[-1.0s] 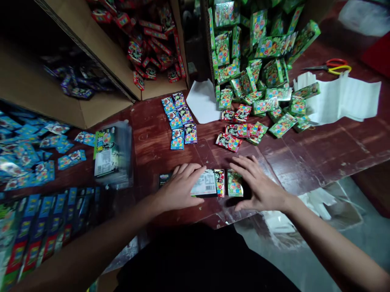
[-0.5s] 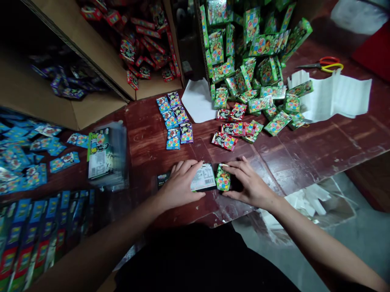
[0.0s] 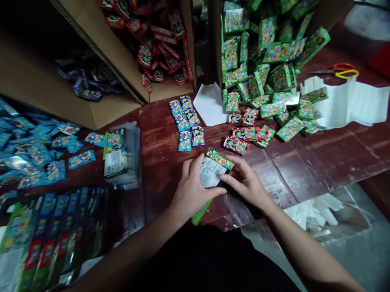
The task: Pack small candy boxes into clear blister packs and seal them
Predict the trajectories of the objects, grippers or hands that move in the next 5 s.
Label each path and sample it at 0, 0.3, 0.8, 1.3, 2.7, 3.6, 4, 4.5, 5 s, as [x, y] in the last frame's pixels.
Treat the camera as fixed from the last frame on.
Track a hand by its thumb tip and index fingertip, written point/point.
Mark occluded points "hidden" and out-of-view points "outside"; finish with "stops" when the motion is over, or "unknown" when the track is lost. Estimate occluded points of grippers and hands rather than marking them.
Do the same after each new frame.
clear printed blister pack: [207, 185] [200, 200] [199, 201] [198, 202] [193, 201] stops
white sticker sheet: hidden hidden hidden hidden [358, 101] [234, 177] [240, 184] [242, 185] [238, 184]
left hand: [218, 186]/[202, 155] [192, 179]/[190, 166] [177, 170]/[180, 164] [182, 170]/[184, 173] unknown
right hand: [224, 179]/[225, 158] [205, 173]/[201, 170] [200, 177]/[200, 174] [195, 168]/[199, 172] [379, 117]/[352, 116] [265, 156]/[261, 152] [271, 161]/[266, 161] [261, 171]/[267, 160] [258, 167]/[260, 171]

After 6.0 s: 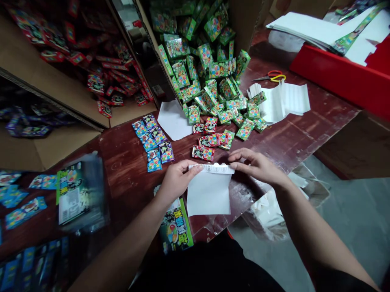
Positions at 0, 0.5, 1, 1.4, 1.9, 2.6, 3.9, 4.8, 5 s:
clear printed blister pack: [174, 222] [174, 222] [175, 221] [171, 231] [156, 227] [158, 242] [158, 258] [155, 267] [148, 277]
white sticker sheet: [210, 190] [213, 192] [212, 207] stops
left hand: [203, 167]/[201, 168] [207, 166]/[207, 167] [159, 198]/[162, 195] [156, 207]/[156, 197] [134, 212]/[131, 192] [143, 232]/[134, 214] [147, 222]/[152, 218] [154, 236]/[156, 223] [157, 233]/[159, 225]
right hand: [235, 164]/[231, 161] [227, 165]/[222, 145] [192, 178]/[188, 151] [157, 204]/[146, 170] [160, 203]/[158, 167] [163, 215]/[159, 180] [161, 215]/[172, 172] [173, 215]/[172, 192] [162, 238]/[166, 226]

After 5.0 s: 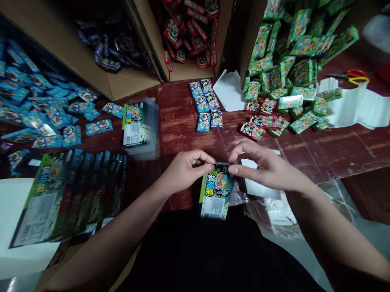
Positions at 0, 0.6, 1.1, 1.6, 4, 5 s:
clear printed blister pack: [216, 191] [166, 191] [133, 184] stops
clear printed blister pack: [135, 124] [135, 124] [135, 124] [197, 163] [186, 163] [186, 167]
blue candy box: [204, 122] [204, 122] [204, 122] [204, 122] [204, 122] [209, 147]
purple candy box: [216, 119] [216, 119] [216, 119] [216, 119] [216, 119] [221, 145]
left hand: [216, 169]/[216, 165] [158, 161]/[163, 156] [154, 194]/[160, 180] [199, 159]/[201, 151] [171, 161]/[153, 150] [194, 177]/[180, 155]
right hand: [231, 170]/[232, 163] [170, 157]/[162, 149] [153, 148]/[148, 143] [214, 199]/[196, 159] [196, 152]/[201, 147] [216, 156]/[206, 136]

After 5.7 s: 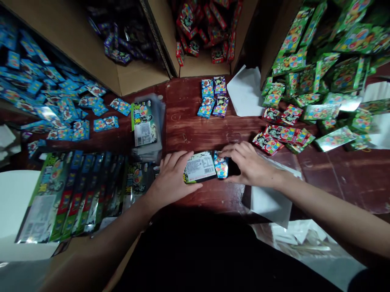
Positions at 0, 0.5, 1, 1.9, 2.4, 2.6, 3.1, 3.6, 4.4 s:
clear printed blister pack: [190, 169] [197, 165] [198, 161] [202, 154] [205, 152] [209, 155] [202, 153] [204, 145] [196, 155]
purple candy box: [231, 151] [234, 148] [227, 155] [235, 150] [240, 151] [240, 155] hidden hidden hidden
red candy box: [267, 144] [267, 144] [267, 144] [267, 144] [267, 144] [267, 144] [261, 138] [238, 137] [210, 146]
green candy box: [300, 140] [300, 140] [300, 140] [300, 140] [300, 140] [300, 140] [300, 140] [300, 140] [314, 136]
left hand: [198, 184]/[195, 154] [204, 179]/[202, 153] [207, 175]/[203, 148] [208, 166]/[209, 141] [212, 167]/[213, 139] [214, 168]/[217, 142] [210, 164]/[207, 138] [216, 159]/[209, 131] [211, 153]/[197, 121]
right hand: [225, 179]/[217, 156] [239, 161]/[232, 141] [233, 168]/[222, 141] [234, 165]/[233, 138] [244, 153]/[244, 139] [238, 155]/[235, 141] [261, 145]/[262, 132] [243, 133]/[242, 119] [294, 145]/[327, 110]

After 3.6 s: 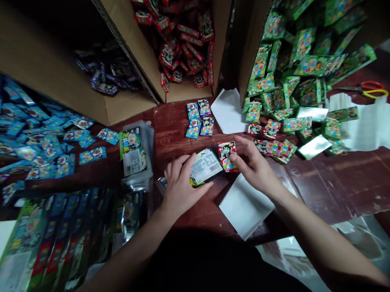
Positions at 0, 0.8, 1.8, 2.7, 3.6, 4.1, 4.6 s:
clear printed blister pack: [196, 170] [190, 182] [201, 221] [196, 219] [191, 225] [193, 226] [197, 216]
red candy box: [228, 157] [203, 168] hidden hidden hidden hidden hidden
green candy box: [286, 151] [300, 147] [208, 171] [199, 171] hidden hidden hidden
left hand: [210, 182]/[199, 156] [203, 178]/[187, 147] [199, 202]/[194, 187] [195, 205]/[187, 184] [177, 193]/[180, 186] [185, 192]/[187, 192] [190, 186]/[189, 182]
right hand: [231, 157]/[229, 142] [281, 158]/[303, 125] [213, 174]/[210, 167] [205, 175]/[197, 165] [204, 196]/[199, 185] [200, 192]/[202, 190] [224, 191]/[221, 179]

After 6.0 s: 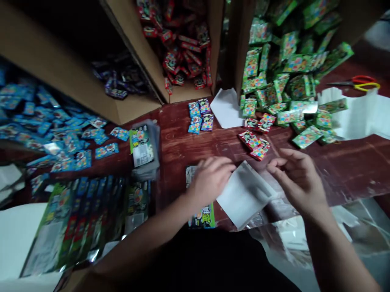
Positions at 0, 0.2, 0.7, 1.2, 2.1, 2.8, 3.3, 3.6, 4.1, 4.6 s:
clear printed blister pack: [200, 203] [196, 200] [189, 211] [188, 216] [210, 206] [197, 217] [196, 221] [199, 223] stops
white sticker sheet: [246, 194] [232, 210] stops
left hand: [226, 174]/[231, 167] [193, 170]/[197, 167] [190, 181]/[192, 175] [193, 190]/[193, 176] [201, 195]/[193, 177] [189, 191]/[188, 183] [194, 189]/[195, 190] [198, 200]/[197, 191] [198, 189]/[199, 190] [199, 203]/[199, 193]
right hand: [268, 170]/[278, 153] [233, 167]/[235, 145] [195, 181]/[189, 153] [198, 183]/[188, 160] [215, 181]/[236, 164] [213, 192]/[227, 163] [206, 191]/[223, 152] [216, 195]/[228, 155] [216, 197]/[227, 159] [216, 203]/[222, 170]

